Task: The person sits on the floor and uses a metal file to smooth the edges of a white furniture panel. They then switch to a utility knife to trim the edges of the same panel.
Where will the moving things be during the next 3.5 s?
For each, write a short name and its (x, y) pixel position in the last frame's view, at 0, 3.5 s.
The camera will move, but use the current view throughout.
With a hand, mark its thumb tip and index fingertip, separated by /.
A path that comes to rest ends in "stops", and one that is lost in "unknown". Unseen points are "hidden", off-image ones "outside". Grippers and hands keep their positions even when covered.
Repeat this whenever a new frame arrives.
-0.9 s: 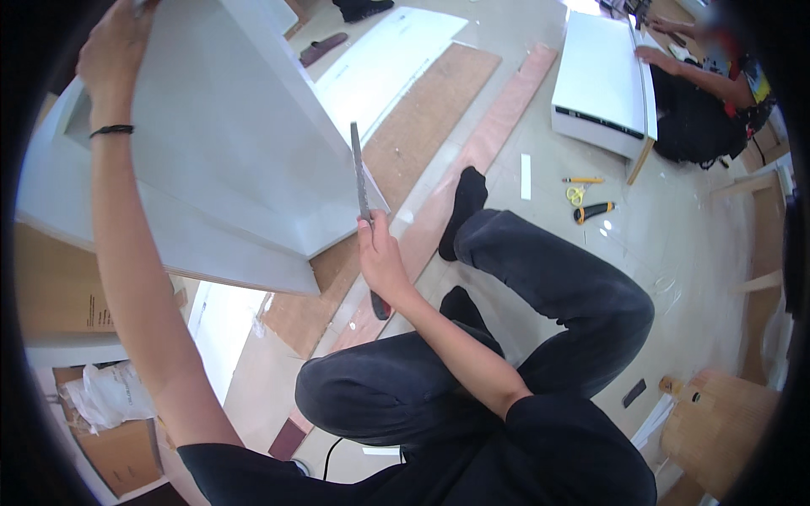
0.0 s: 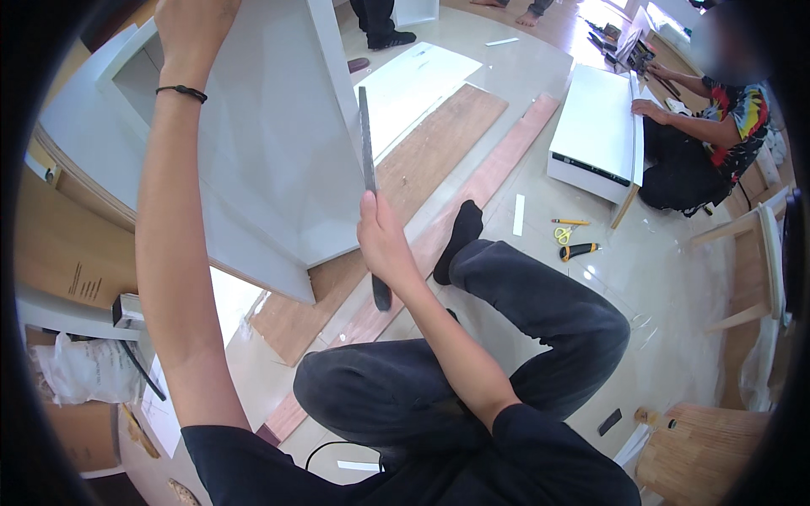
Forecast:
metal file with dark handle: (371, 192) (383, 219)
right hand: (369, 183)/(361, 203) (383, 216)/(376, 231)

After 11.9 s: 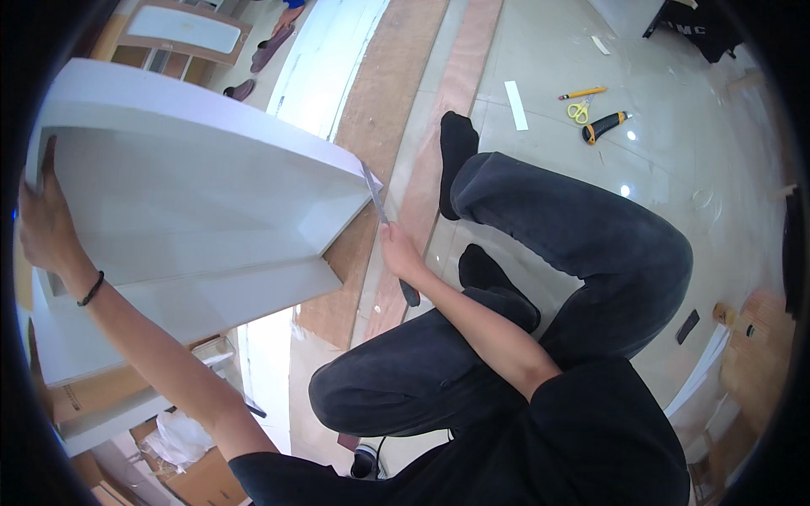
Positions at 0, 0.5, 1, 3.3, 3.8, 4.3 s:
metal file with dark handle: (386, 228) (384, 214) (365, 199) (360, 194) (362, 213) (392, 200)
right hand: (383, 222)/(382, 231) (379, 205)/(382, 221) (358, 197)/(361, 216) (351, 190)/(357, 201) (357, 207)/(360, 219) (386, 202)/(386, 213)

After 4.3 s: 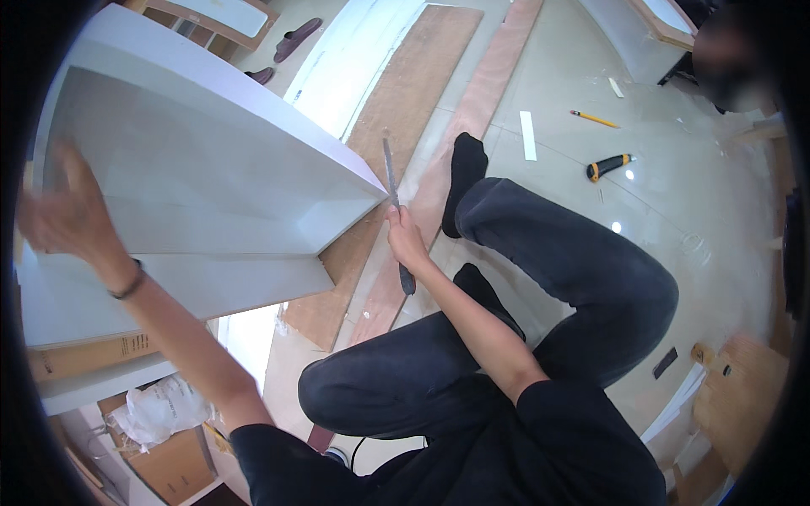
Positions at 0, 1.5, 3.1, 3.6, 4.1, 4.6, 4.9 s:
metal file with dark handle: (396, 210) (334, 220) (354, 211) (388, 185) (397, 184) (403, 146) (406, 132)
white box-shaped furniture panel: (196, 190) (213, 187) (197, 194) (210, 190) (218, 198) (240, 189) (236, 188)
right hand: (391, 211)/(389, 221) (337, 223)/(339, 239) (353, 205)/(352, 225) (385, 180)/(379, 197) (396, 187)/(390, 201) (401, 161)/(391, 165) (405, 145)/(393, 151)

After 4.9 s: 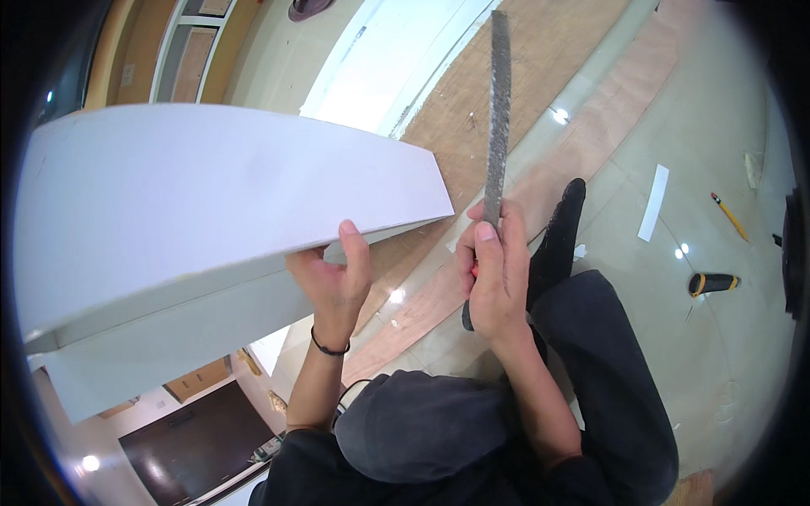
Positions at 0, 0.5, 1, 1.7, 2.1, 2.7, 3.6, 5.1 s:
metal file with dark handle: (495, 190) (355, 276) (374, 307) (375, 255) (386, 245) (403, 288) (390, 259) (398, 263)
white box-shaped furniture panel: (228, 247) (156, 297) (156, 282) (167, 277) (167, 282) (177, 286) (181, 285) (194, 291)
left hand: (348, 223)/(315, 204) (174, 183)/(120, 168) (199, 168)/(104, 145) (183, 164)/(110, 141) (181, 176)/(105, 142) (178, 173)/(108, 143) (183, 167)/(108, 142) (183, 165)/(100, 149)
right hand: (486, 220)/(466, 213) (360, 304)/(361, 298) (368, 328)/(380, 320) (364, 277)/(382, 272) (377, 260)/(393, 258) (394, 302)/(401, 296) (390, 280)/(399, 280) (397, 268)/(402, 270)

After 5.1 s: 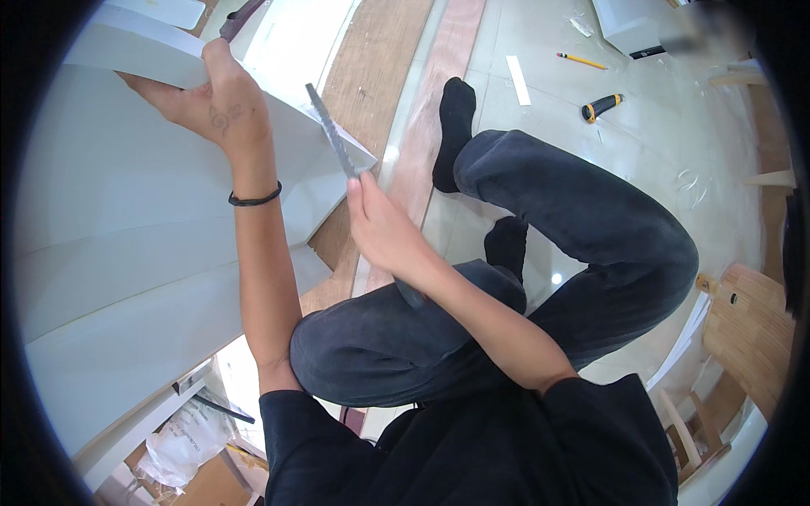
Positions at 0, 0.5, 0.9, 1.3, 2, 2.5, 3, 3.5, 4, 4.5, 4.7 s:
metal file with dark handle: (352, 175) (356, 155) (362, 157) (363, 154) (392, 168) (360, 185) (327, 154) (360, 210) (344, 163) (353, 167) (346, 173)
white box-shaped furniture panel: (177, 209) (175, 221) (179, 223) (178, 217) (165, 212) (167, 195) (144, 180) (147, 190) (146, 200) (146, 203) (153, 209)
left hand: (216, 43)/(137, 45) (212, 41)/(140, 40) (215, 40)/(140, 40) (214, 42)/(136, 44) (296, 102)/(228, 103) (260, 114)/(179, 113) (195, 55)/(101, 74) (206, 49)/(102, 66) (208, 45)/(100, 63) stops
right hand: (353, 170)/(357, 188) (356, 161)/(359, 174) (359, 162)/(363, 175) (362, 153)/(365, 168) (392, 167)/(391, 178) (367, 192)/(363, 209) (329, 166)/(334, 184) (350, 191)/(356, 211) (352, 177)/(358, 195) stops

